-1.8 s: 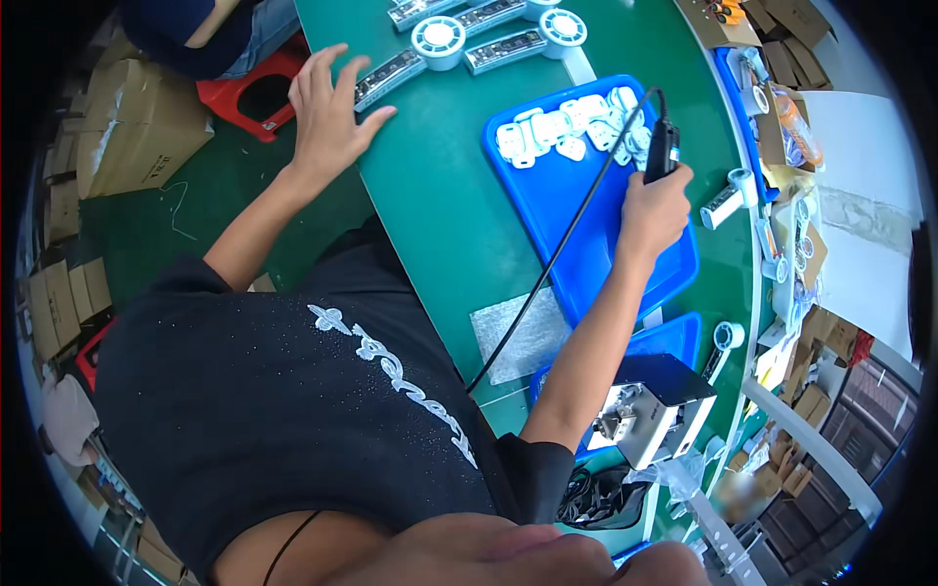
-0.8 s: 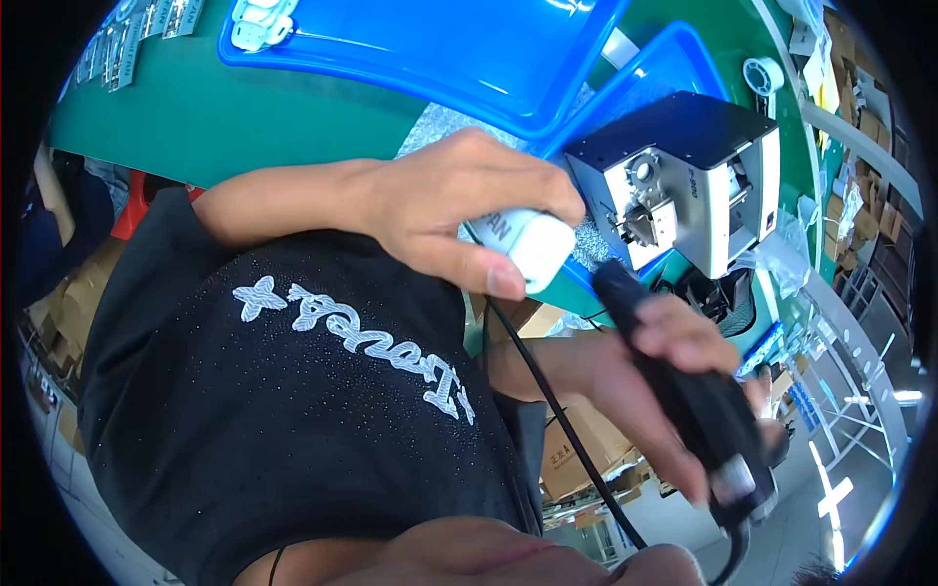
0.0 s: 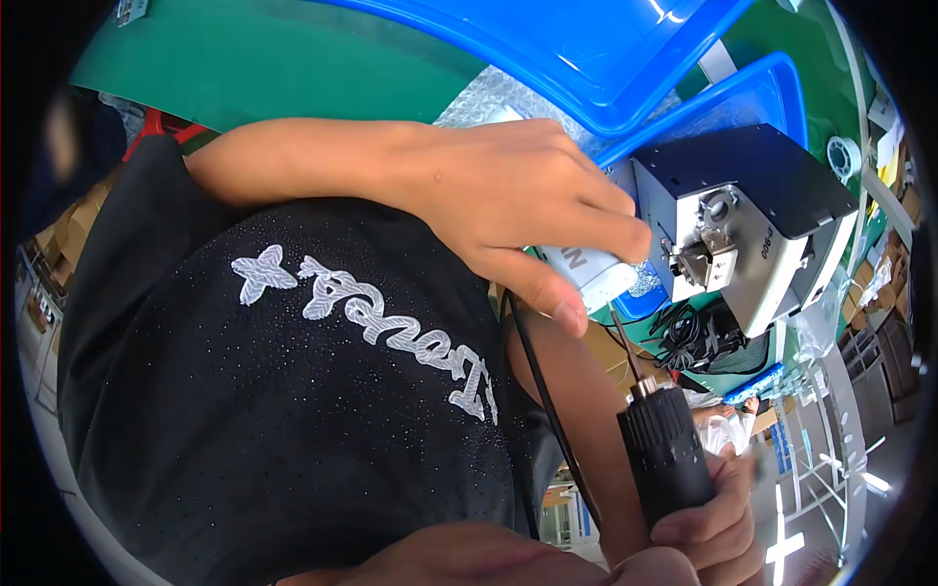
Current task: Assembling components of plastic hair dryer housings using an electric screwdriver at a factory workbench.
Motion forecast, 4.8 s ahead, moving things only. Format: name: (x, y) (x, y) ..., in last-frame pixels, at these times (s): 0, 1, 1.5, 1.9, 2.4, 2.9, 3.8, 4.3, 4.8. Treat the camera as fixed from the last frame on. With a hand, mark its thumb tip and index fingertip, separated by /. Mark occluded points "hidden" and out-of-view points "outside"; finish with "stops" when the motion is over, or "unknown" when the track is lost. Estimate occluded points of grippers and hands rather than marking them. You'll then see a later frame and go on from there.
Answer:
black electric screwdriver: (670, 469) (765, 402) (681, 483) (688, 449) (715, 424) (694, 464) (716, 419) outside outside
white hair dryer housing: (577, 264) (575, 275) (579, 285) (576, 301) (577, 284) (584, 297) (591, 244) hidden hidden
small white plastic end cap: (607, 289) (604, 297) (608, 304) (604, 306) (605, 294) (610, 304) (604, 267) hidden hidden
left hand: (550, 338)/(621, 249) (560, 344)/(618, 258) (550, 355)/(615, 261) (553, 356)/(603, 262) (554, 348)/(608, 248) (558, 358)/(614, 264) (551, 338)/(623, 219) unknown
right hand: outside/(785, 552) (775, 518)/(835, 381) outside/(767, 554) (757, 549)/(769, 489) (765, 527)/(742, 502) (711, 583)/(732, 548) (767, 562)/(797, 561) outside outside

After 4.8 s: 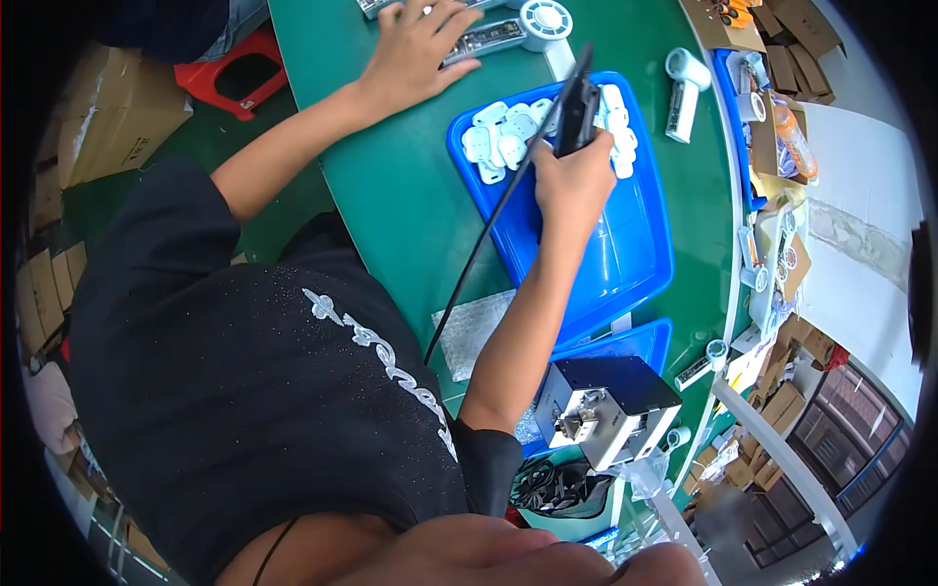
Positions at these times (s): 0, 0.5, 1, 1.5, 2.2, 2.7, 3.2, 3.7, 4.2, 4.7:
black electric screwdriver: (573, 135) (610, 371) (573, 458) (575, 528) (563, 508) (580, 521) (549, 527) (554, 503) (557, 497) (600, 216)
white hair dryer housing: (501, 34) (465, 231) (514, 396) (514, 403) (523, 420) (519, 416) (519, 415) (522, 419) (530, 413) (597, 275)
small white plastic end cap: hidden (571, 340) (536, 418) (535, 417) (538, 426) (536, 425) (536, 425) (538, 426) (543, 420) hidden
left hand: (472, 61)/(482, 9) (498, 310)/(525, 207) (514, 446)/(548, 408) (504, 443)/(541, 403) (505, 452)/(544, 407) (500, 451)/(543, 410) (497, 449)/(543, 406) (506, 452)/(543, 408) (504, 450)/(538, 407) (671, 145)/(694, 136)
right hand: (537, 143)/(587, 135) (585, 348)/(641, 302) (578, 450)/(589, 419) outside/(639, 538) (614, 568)/(646, 526) outside/(637, 526) (609, 575)/(596, 572) (616, 550)/(607, 548) (591, 566)/(599, 558) (559, 211)/(611, 221)

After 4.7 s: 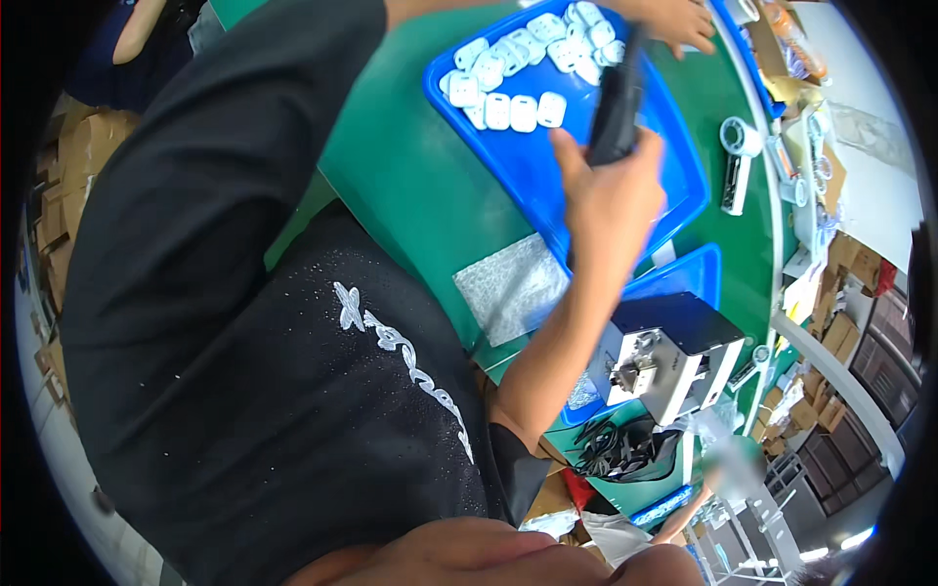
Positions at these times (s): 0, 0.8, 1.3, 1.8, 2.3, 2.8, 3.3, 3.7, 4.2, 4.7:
black electric screwdriver: (611, 135) (642, 121) (671, 273) (641, 400) (655, 475) (606, 495) (602, 490) (672, 457) (620, 495) (619, 478)
white hair dryer housing: (628, 337) (728, 253) stops
white hair dryer housing: hidden outside (457, 74) (541, 362) (541, 370) (542, 397) (543, 401) (543, 394) (545, 397) (543, 412)
small white plastic end cap: hidden (583, 132) (614, 266) (565, 379) (563, 385) (562, 399) (565, 400) (565, 396) (566, 396) (563, 408)
left hand: (674, 58)/(695, 45) outside (457, 58)/(496, 32) (531, 409)/(577, 372) (533, 407)/(579, 378) (538, 420)/(583, 384) (529, 422)/(584, 385) (534, 419)/(578, 382) (533, 421)/(581, 382) (520, 423)/(576, 387)
right hand: (564, 137)/(626, 140) (598, 113)/(640, 105) (642, 245)/(690, 192) (624, 428)/(656, 387) (675, 551)/(701, 473) (679, 555)/(693, 547) (674, 558)/(702, 491) (702, 523)/(718, 443) (679, 561)/(672, 559) (701, 536)/(682, 531)

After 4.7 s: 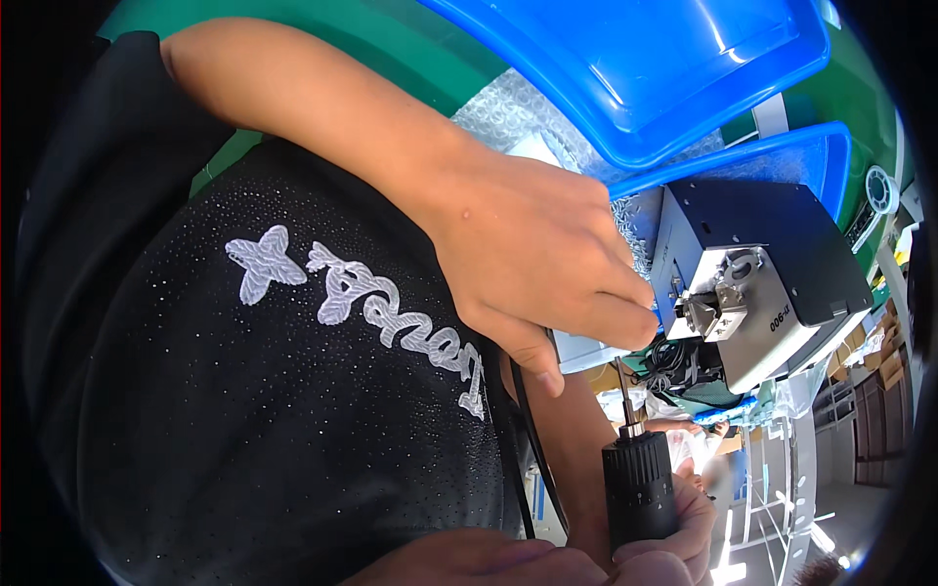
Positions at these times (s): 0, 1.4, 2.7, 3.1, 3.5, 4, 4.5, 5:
black electric screwdriver: (640, 495) outside (738, 452) (609, 501) (617, 489) (632, 487) (616, 489) (599, 485)
white hair dryer housing: hidden hidden (565, 301) (579, 313) (579, 329) (579, 325) (579, 321) (577, 330)
small white plastic end cap: hidden outside (586, 323) (599, 329) (596, 342) stops

